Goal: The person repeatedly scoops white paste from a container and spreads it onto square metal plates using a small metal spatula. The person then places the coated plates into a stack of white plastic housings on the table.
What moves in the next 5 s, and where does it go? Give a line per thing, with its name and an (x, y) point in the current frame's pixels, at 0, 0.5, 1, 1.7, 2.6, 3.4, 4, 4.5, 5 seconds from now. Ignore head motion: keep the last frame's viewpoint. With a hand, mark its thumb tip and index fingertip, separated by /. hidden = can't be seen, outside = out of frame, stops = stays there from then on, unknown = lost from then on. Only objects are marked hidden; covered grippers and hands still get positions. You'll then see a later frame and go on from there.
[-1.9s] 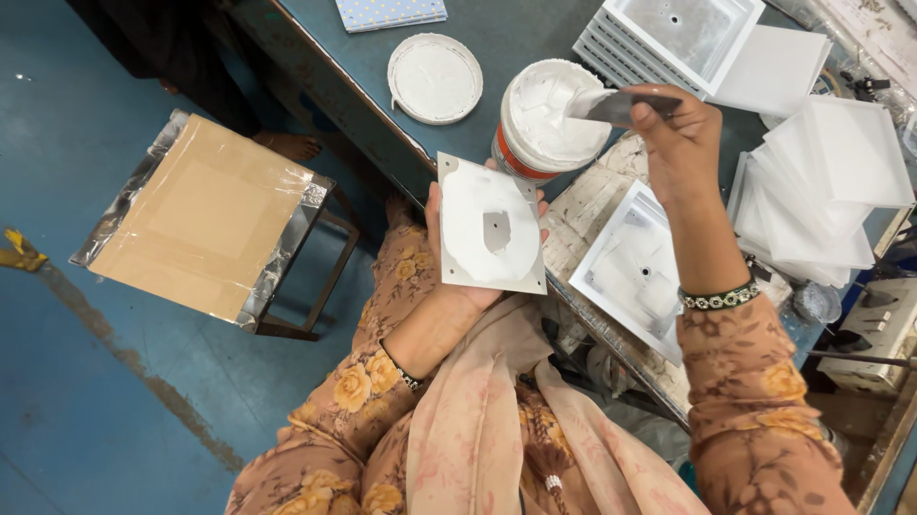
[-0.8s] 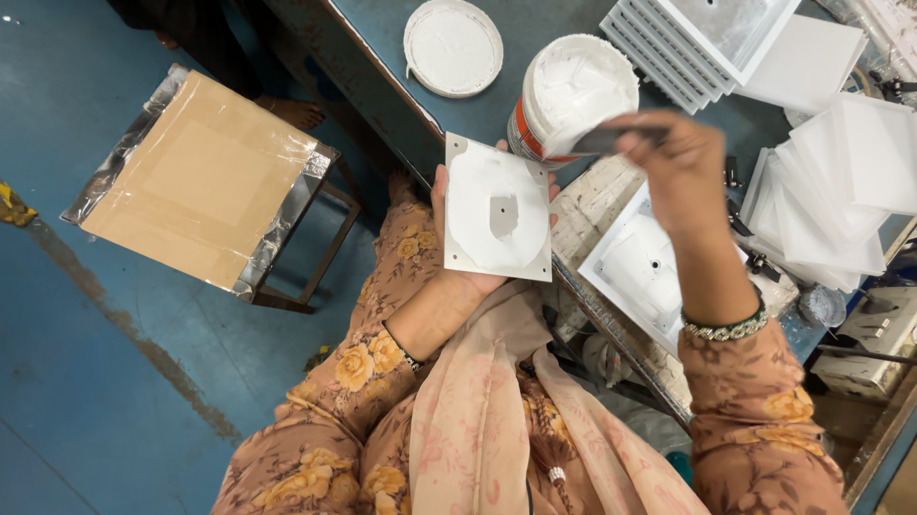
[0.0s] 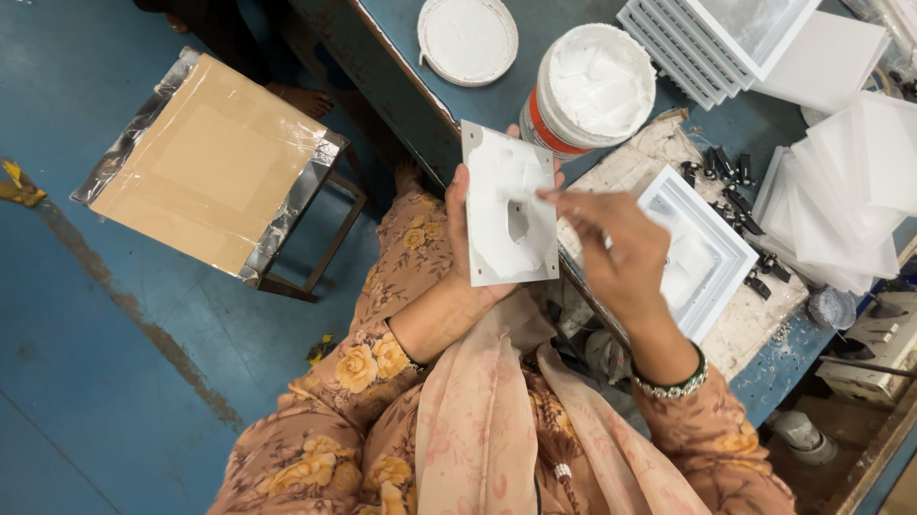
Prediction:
small metal spatula: (545, 199) (556, 203) (558, 238) (562, 260) (578, 211) (592, 219) (603, 204) (592, 191) (570, 216)
square metal LED plate: (510, 206) (511, 201) (507, 213) (508, 201) (509, 213) (495, 207) (523, 224) (527, 228) (517, 227)
left hand: (452, 168)/(515, 132) (449, 161)/(519, 121) (474, 196)/(502, 114) (447, 160)/(513, 123) (433, 161)/(544, 142) (429, 184)/(509, 116) (465, 190)/(545, 131) (480, 195)/(546, 151) (471, 190)/(541, 159)
right hand: (570, 209)/(554, 193) (581, 214)/(567, 202) (574, 251)/(569, 232) (592, 281)/(580, 270) (601, 243)/(595, 227) (612, 245)/(599, 230) (631, 221)/(624, 208) (615, 203)/(609, 194) (601, 244)/(586, 232)

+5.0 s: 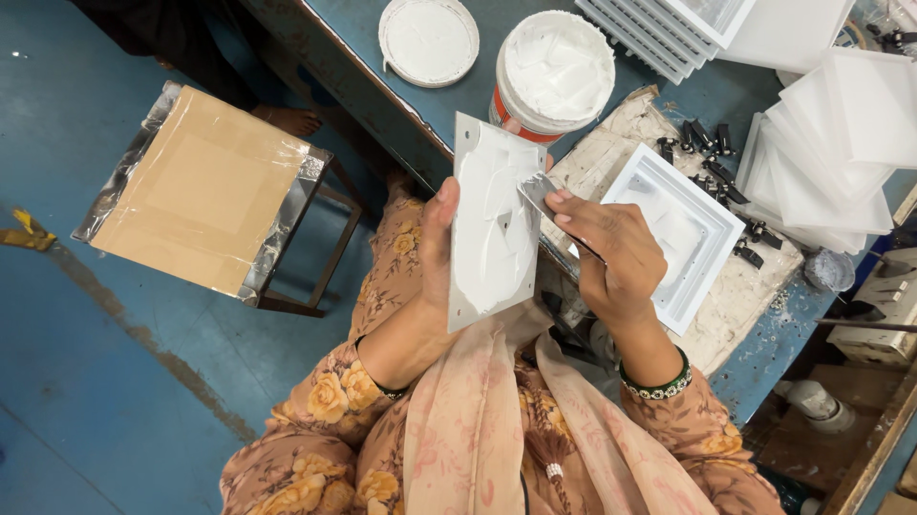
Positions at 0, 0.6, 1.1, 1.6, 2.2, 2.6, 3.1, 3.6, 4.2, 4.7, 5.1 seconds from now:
small metal spatula: (549, 203) (545, 239) (547, 260) (547, 242) (557, 181) (560, 254) (546, 260) (567, 188) (577, 178) (658, 136) (606, 164)
square metal LED plate: (496, 219) (490, 209) (475, 186) (480, 178) (503, 183) (500, 167) (466, 168) (515, 199) (511, 198) (537, 204) (551, 215)
left hand: (443, 187)/(513, 150) (435, 171)/(496, 129) (406, 138)/(482, 98) (405, 132)/(487, 97) (443, 139)/(498, 95) (436, 123)/(500, 80) (394, 136)/(447, 79) (467, 181)/(509, 92) (455, 186)/(510, 91) (489, 181)/(566, 108) (503, 187)/(572, 141)
right hand: (584, 228)/(565, 217) (563, 250)/(559, 243) (582, 274)/(568, 256) (576, 264)/(562, 251) (585, 193)/(576, 179) (598, 267)/(581, 255) (581, 271)/(573, 269) (593, 202)/(591, 194) (608, 186)/(602, 179) (687, 153)/(694, 135) (636, 184)/(633, 175)

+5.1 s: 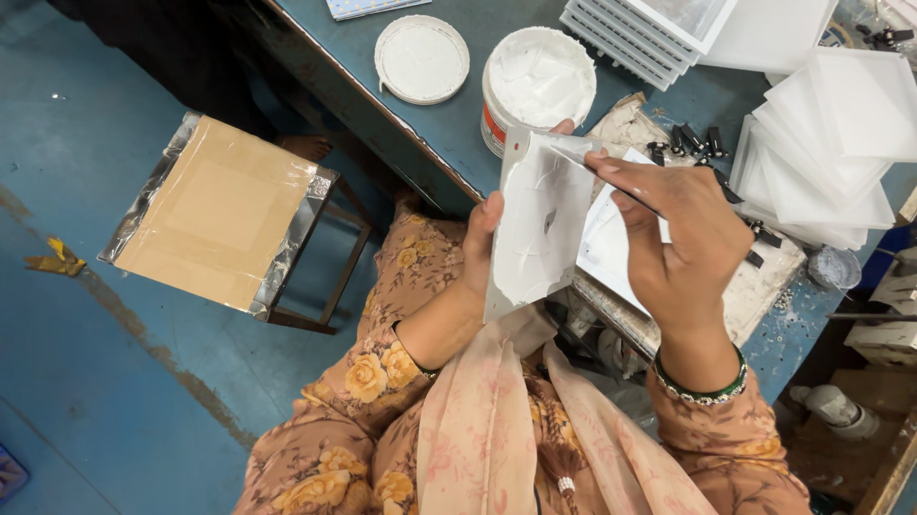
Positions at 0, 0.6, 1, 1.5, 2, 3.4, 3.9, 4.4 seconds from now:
small metal spatula: (590, 166) (590, 189) (529, 210) (533, 263) (752, 270) (752, 339) (741, 325) (714, 335)
square metal LED plate: (543, 219) (530, 203) (518, 183) (493, 168) (596, 180) (607, 250) (610, 249) (622, 235)
white square plastic housing: (630, 240) (630, 240) (630, 240) (630, 240) (630, 240) (630, 240) (630, 240) (649, 234)
left hand: (492, 192)/(562, 148) (469, 166)/(546, 115) (454, 147)/(528, 95) (426, 136)/(480, 84) (572, 153)/(610, 88) (571, 305)/(652, 276) (601, 298)/(618, 259) (574, 269)/(601, 267)
right hand: (620, 184)/(616, 175) (618, 207)/(616, 207) (563, 222)/(545, 209) (581, 272)/(553, 269) (766, 284)/(773, 277) (763, 349)/(770, 344) (754, 337)/(759, 329) (737, 345)/(743, 334)

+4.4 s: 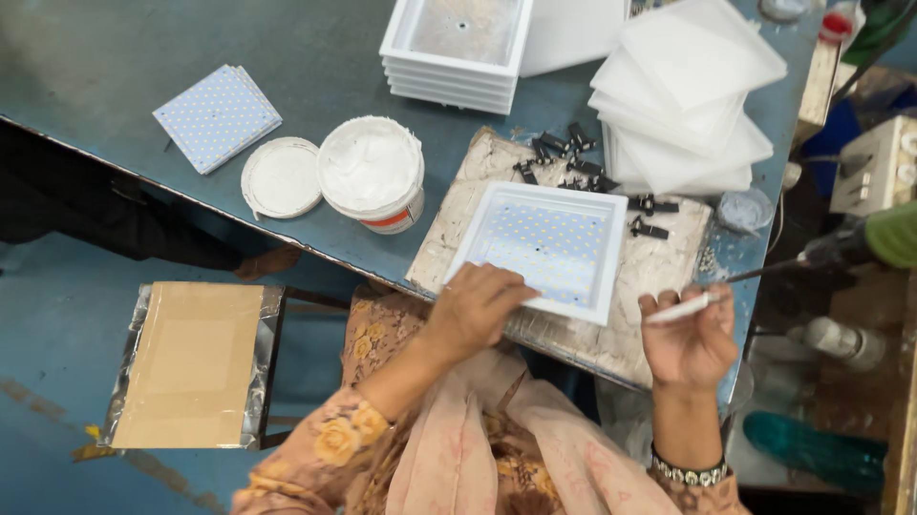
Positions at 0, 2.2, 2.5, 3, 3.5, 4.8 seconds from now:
small metal spatula: (682, 308) (649, 276) (719, 316) (636, 260) (573, 240) (543, 306)
white square plastic housing: (461, 24) hidden (544, 273) (560, 274) (572, 280) (576, 271)
right hand: (708, 310)/(709, 296) (671, 275)/(667, 261) (755, 317)/(752, 304) (650, 262)/(651, 248) (585, 254)/(574, 237) (557, 336)/(535, 313)

